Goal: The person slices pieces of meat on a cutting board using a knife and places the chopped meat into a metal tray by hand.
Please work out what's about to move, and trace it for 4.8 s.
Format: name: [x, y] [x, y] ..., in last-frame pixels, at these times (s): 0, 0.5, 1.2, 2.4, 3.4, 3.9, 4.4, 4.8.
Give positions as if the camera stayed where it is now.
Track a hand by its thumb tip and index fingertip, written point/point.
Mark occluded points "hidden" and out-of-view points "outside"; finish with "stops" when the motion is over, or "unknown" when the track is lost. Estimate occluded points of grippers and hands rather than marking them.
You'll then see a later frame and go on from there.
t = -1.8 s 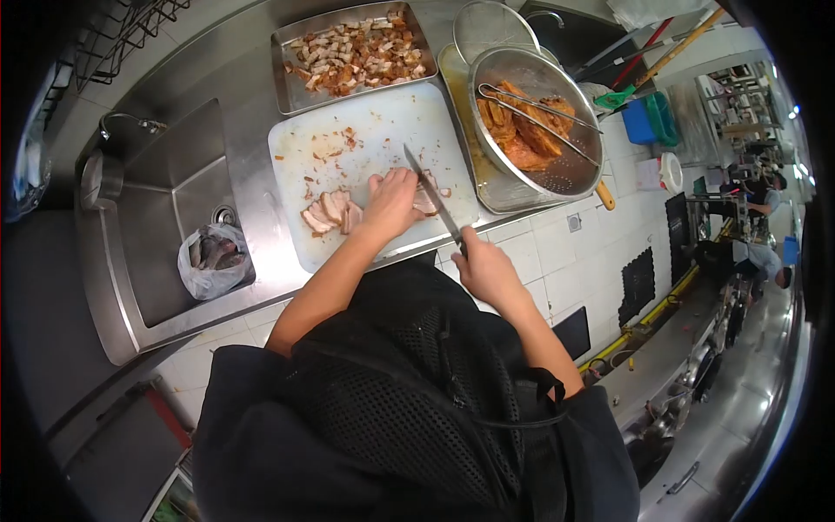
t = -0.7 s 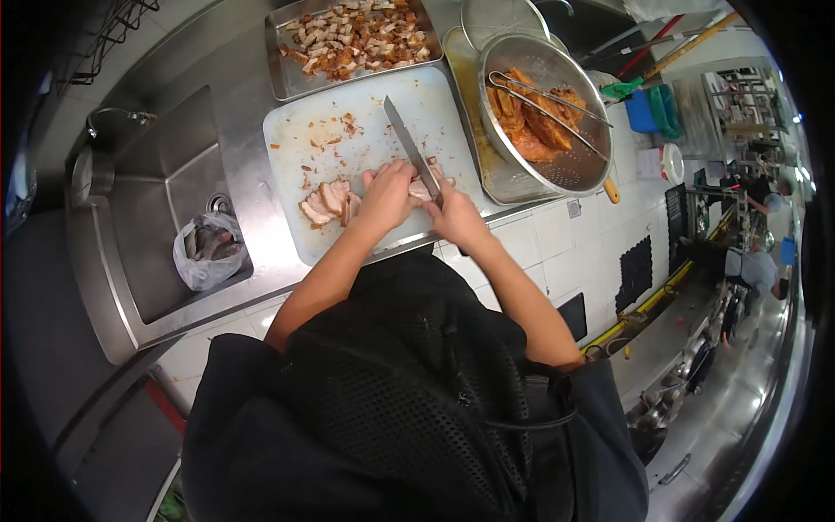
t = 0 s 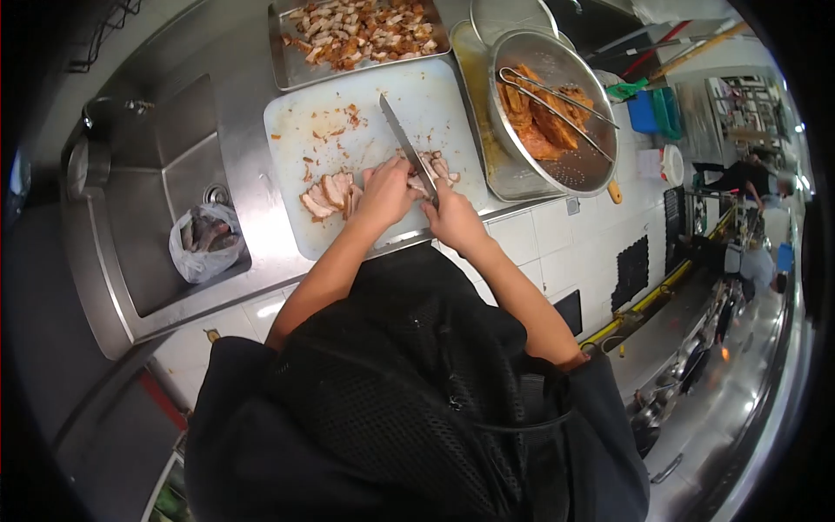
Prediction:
cleaver with black handle: [411, 154] [409, 163] [431, 176] [426, 182] [384, 176] [376, 173] [400, 231] [414, 201]
first portion of pork belly slices: [428, 176] [448, 166] stops
second portion of pork belly slices: [352, 198] [363, 196] [378, 192] [397, 200] [399, 197] [396, 197] [413, 182] [413, 182]
third portion of pork belly slices: [335, 189] [335, 189] [335, 189] [335, 189] [335, 189] [335, 189] [333, 181] [352, 178]
left hand: [418, 190]/[412, 166] [377, 188]/[372, 165] [380, 201]/[390, 173] [401, 216]/[392, 183] [395, 220]/[384, 192] [387, 221]/[378, 196] [337, 199]/[330, 154] [355, 190]/[360, 143]
right hand: [427, 200]/[436, 183] [425, 212]/[436, 202] [445, 224]/[456, 215] [442, 235]/[455, 224] [408, 229]/[419, 217] [398, 219]/[410, 203] [413, 285]/[430, 276] [428, 247]/[443, 237]

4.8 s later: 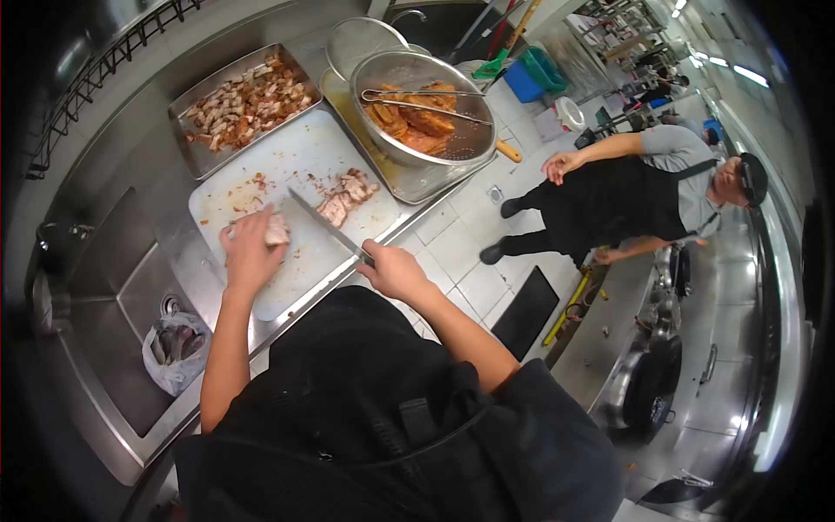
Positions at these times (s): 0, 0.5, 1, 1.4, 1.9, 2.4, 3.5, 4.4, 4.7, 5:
cleaver with black handle: [333, 231] [331, 245] [310, 260] [299, 241] [291, 244] [285, 227] [280, 229] [293, 208] [283, 270] [312, 253]
third portion of pork belly slices: [275, 231] [300, 251] [303, 260] [300, 261] [296, 254] [283, 250] [286, 253] [288, 248] [288, 248] [314, 230]
left hand: [282, 242]/[272, 199] [302, 265]/[286, 226] [303, 274]/[289, 249] [299, 273]/[290, 248] [290, 274]/[281, 253] [260, 254]/[251, 235] [282, 259]/[274, 248] [280, 266]/[274, 252] [219, 254]/[212, 236] [247, 259]/[231, 235]
right hand: [361, 265]/[370, 253] [357, 286]/[363, 268] [353, 301]/[356, 282] [329, 279]/[333, 262] [328, 288]/[332, 272] [317, 273]/[325, 258] [307, 268]/[313, 251] [310, 259]/[318, 246] [314, 312]/[321, 296] [333, 294]/[342, 283]

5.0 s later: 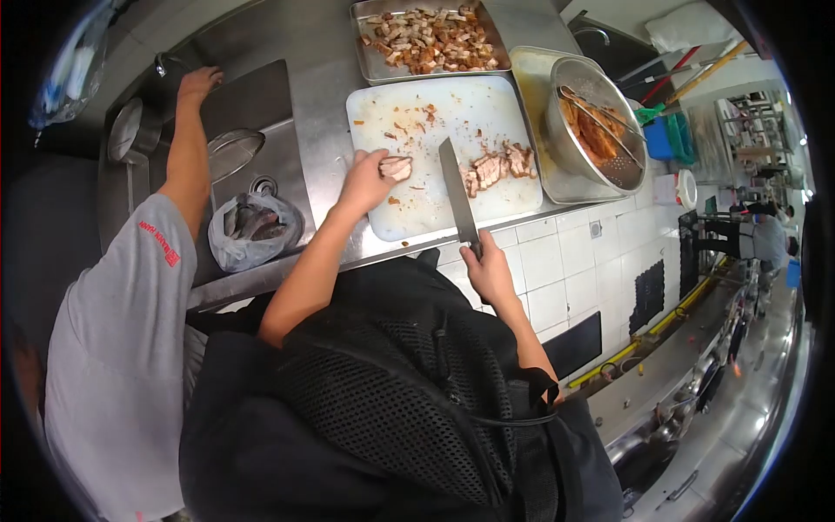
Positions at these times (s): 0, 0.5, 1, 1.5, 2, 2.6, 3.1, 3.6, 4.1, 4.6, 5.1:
cleaver with black handle: [459, 200] [453, 195] [455, 197] [493, 141] [463, 147] [452, 147] [475, 181] [472, 259] [452, 153] [499, 267] [462, 242]
third portion of pork belly slices: [468, 180] [457, 173] [457, 173] [457, 173] [457, 173] [457, 173] [457, 173] [457, 173] [457, 173] [461, 177] [451, 186]
browned pork belly end piece: [395, 167] [416, 179] [392, 171] [432, 197] [434, 200] [434, 201] [434, 201] [439, 202] [411, 79] hidden hidden
left hand: [390, 176]/[383, 147] [413, 182]/[411, 167] [378, 177]/[385, 147] [418, 211]/[420, 184] [412, 205]/[414, 182] [410, 203]/[410, 191] [416, 208]/[418, 188] [421, 210]/[459, 191] [413, 97]/[424, 55] [449, 194]/[479, 151] [439, 200]/[462, 167]
right hand: [463, 246]/[474, 240] [455, 244]/[469, 234] [454, 246]/[466, 226] [465, 216]/[479, 195] [451, 212]/[465, 208] [441, 211]/[453, 201] [469, 232]/[472, 227] [481, 296]/[477, 294] [458, 183]/[456, 178] [491, 313]/[496, 300] [465, 280]/[466, 270]

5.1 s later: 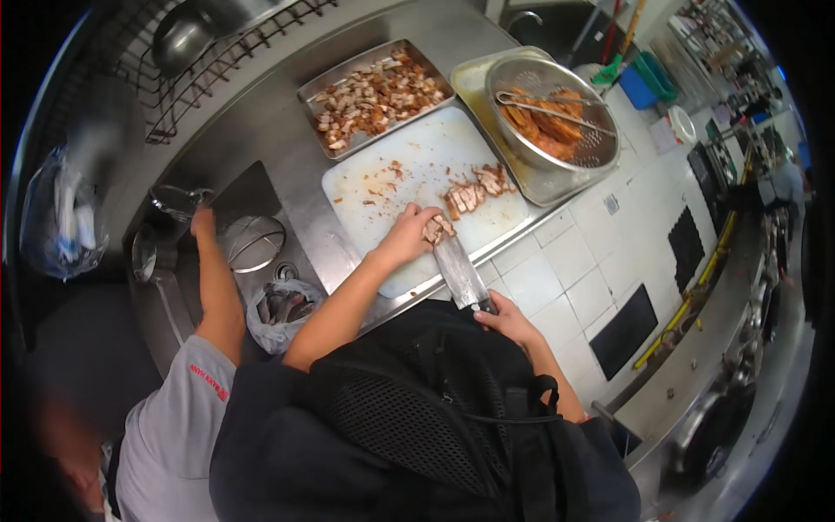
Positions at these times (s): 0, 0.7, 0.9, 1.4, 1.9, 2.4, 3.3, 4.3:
cleaver with black handle: [461, 277] [474, 239] [511, 279] [468, 262] [410, 162] [530, 267] [458, 252] [454, 168]
first portion of pork belly slices: [492, 180] [492, 180] [492, 180] [492, 180] [492, 180] [503, 184] [441, 207] hidden
second portion of pork belly slices: [465, 197] [465, 197] [464, 198] [459, 213] [336, 94] hidden hidden hidden
third portion of pork belly slices: [437, 228] [338, 126] hidden hidden hidden hidden hidden hidden
left hand: [428, 246]/[438, 208] [411, 201]/[422, 159] [436, 211]/[476, 179] [451, 221]/[471, 192] [355, 99]/[350, 77] [494, 200]/[516, 168] [434, 223]/[439, 187] [366, 203]/[346, 184]
right hand: [473, 311]/[474, 301] [478, 298]/[481, 281] [509, 330]/[513, 313] [472, 297]/[474, 286] [413, 195]/[416, 190] [522, 320]/[526, 302] [470, 286]/[469, 275] [469, 233]/[472, 206]

